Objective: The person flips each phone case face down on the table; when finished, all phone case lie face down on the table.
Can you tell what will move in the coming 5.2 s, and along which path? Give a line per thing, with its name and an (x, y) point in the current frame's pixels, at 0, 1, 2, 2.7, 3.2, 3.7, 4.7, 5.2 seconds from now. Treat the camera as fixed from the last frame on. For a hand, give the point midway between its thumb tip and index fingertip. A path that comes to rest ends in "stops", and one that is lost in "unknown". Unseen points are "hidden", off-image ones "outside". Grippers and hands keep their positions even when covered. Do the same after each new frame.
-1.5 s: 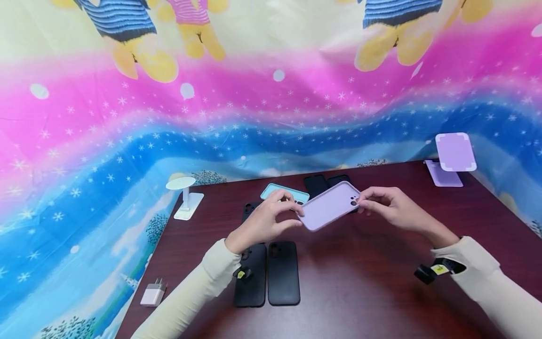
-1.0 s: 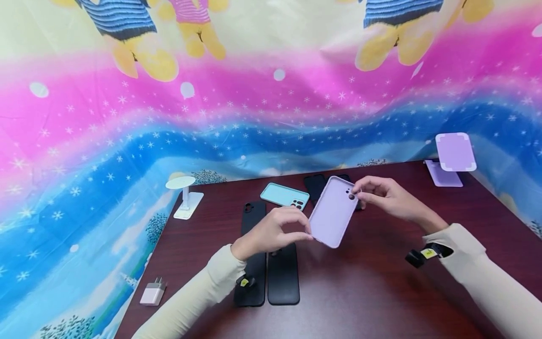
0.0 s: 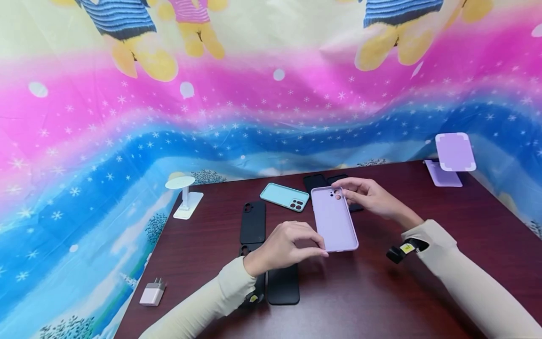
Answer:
lavender phone case: (335, 219) (334, 217) (324, 217) (323, 216) (320, 241) (323, 257) (318, 271) (316, 271)
left hand: (328, 253) (327, 252) (328, 232) (319, 229) (318, 253) (321, 271) (315, 287) (305, 256)
right hand: (341, 190) (335, 195) (332, 194) (336, 190) (329, 214) (330, 232) (323, 245) (322, 230)

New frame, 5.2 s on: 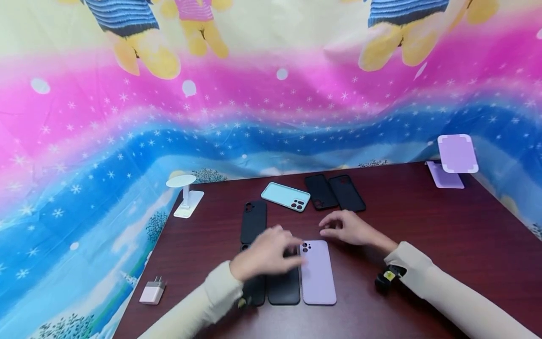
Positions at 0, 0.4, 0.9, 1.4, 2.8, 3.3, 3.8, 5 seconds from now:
mint phone case: (285, 197) (285, 197) (286, 197) (286, 196) (317, 211) (312, 201) (313, 195) (328, 214)
left hand: (307, 256) (270, 199) (272, 201) (270, 200) (284, 223) (284, 214) (287, 216) (312, 246)
right hand: (323, 231) (320, 200) (308, 199) (309, 202) (354, 214) (348, 212) (349, 209) (350, 187)

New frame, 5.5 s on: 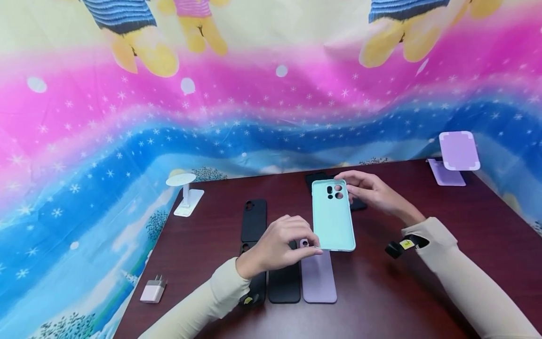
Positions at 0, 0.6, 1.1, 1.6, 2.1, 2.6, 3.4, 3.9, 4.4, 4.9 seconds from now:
mint phone case: (333, 216) (338, 216) (340, 218) (330, 218) (343, 224) (356, 258) (353, 266) stops
left hand: (323, 251) (329, 252) (332, 257) (338, 239) (336, 242) (358, 279) (354, 288) (349, 284) (324, 215) (323, 210)
right hand: (344, 183) (337, 190) (338, 194) (339, 194) (354, 194) (363, 227) (354, 236) (355, 234) (352, 187) (330, 173)

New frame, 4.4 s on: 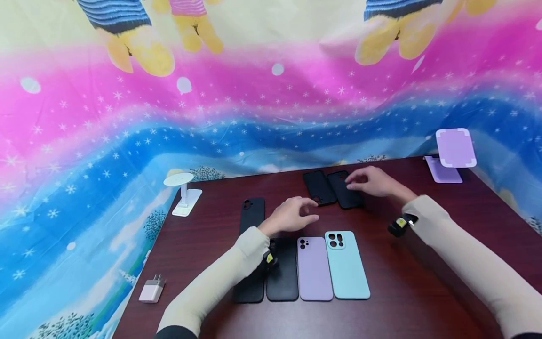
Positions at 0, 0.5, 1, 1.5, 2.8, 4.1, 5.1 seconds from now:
black phone case: (319, 187) (319, 187) (311, 193) (308, 194) (328, 205) (332, 210) (334, 204)
left hand: (321, 213) (321, 209) (310, 216) (305, 216) (304, 228) (306, 225) (305, 222)
right hand: (349, 185) (327, 172) (320, 181) (323, 185) (364, 200) (353, 194) (358, 199)

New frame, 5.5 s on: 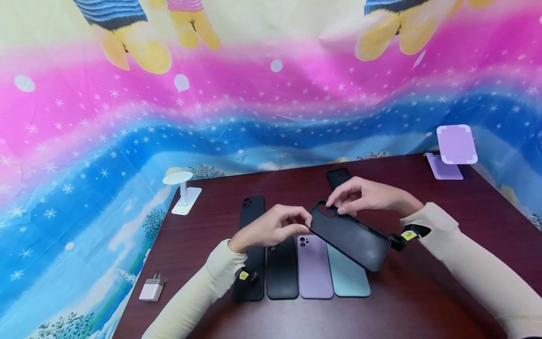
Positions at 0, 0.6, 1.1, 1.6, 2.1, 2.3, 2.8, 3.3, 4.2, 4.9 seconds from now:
black phone case: (349, 236) (354, 249) (331, 213) (329, 200) (332, 200) (334, 200) (333, 195) (324, 195) (383, 241) (382, 258)
left hand: (312, 230) (313, 231) (321, 232) (323, 235) (325, 234) (327, 235) (329, 232) (323, 210) (386, 264) (384, 284)
right hand: (339, 209) (334, 207) (336, 179) (338, 170) (335, 174) (333, 175) (334, 175) (339, 173) (385, 210) (383, 228)

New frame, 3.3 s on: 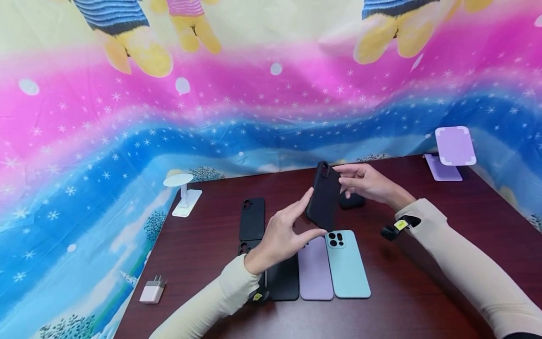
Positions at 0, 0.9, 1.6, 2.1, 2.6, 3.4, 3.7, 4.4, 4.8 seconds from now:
black phone case: (324, 196) (382, 242) (382, 258) stops
black phone case: (351, 198) (351, 198) (351, 198) (351, 198) (351, 198) (342, 185) (336, 183) hidden hidden
left hand: (322, 211) (385, 265) (384, 284) (375, 242) (349, 209) (339, 211) (333, 214) (337, 224) (343, 228)
right hand: (338, 175) (384, 211) (382, 229) (376, 200) (352, 171) (346, 168) (350, 161) (350, 172) (349, 173)

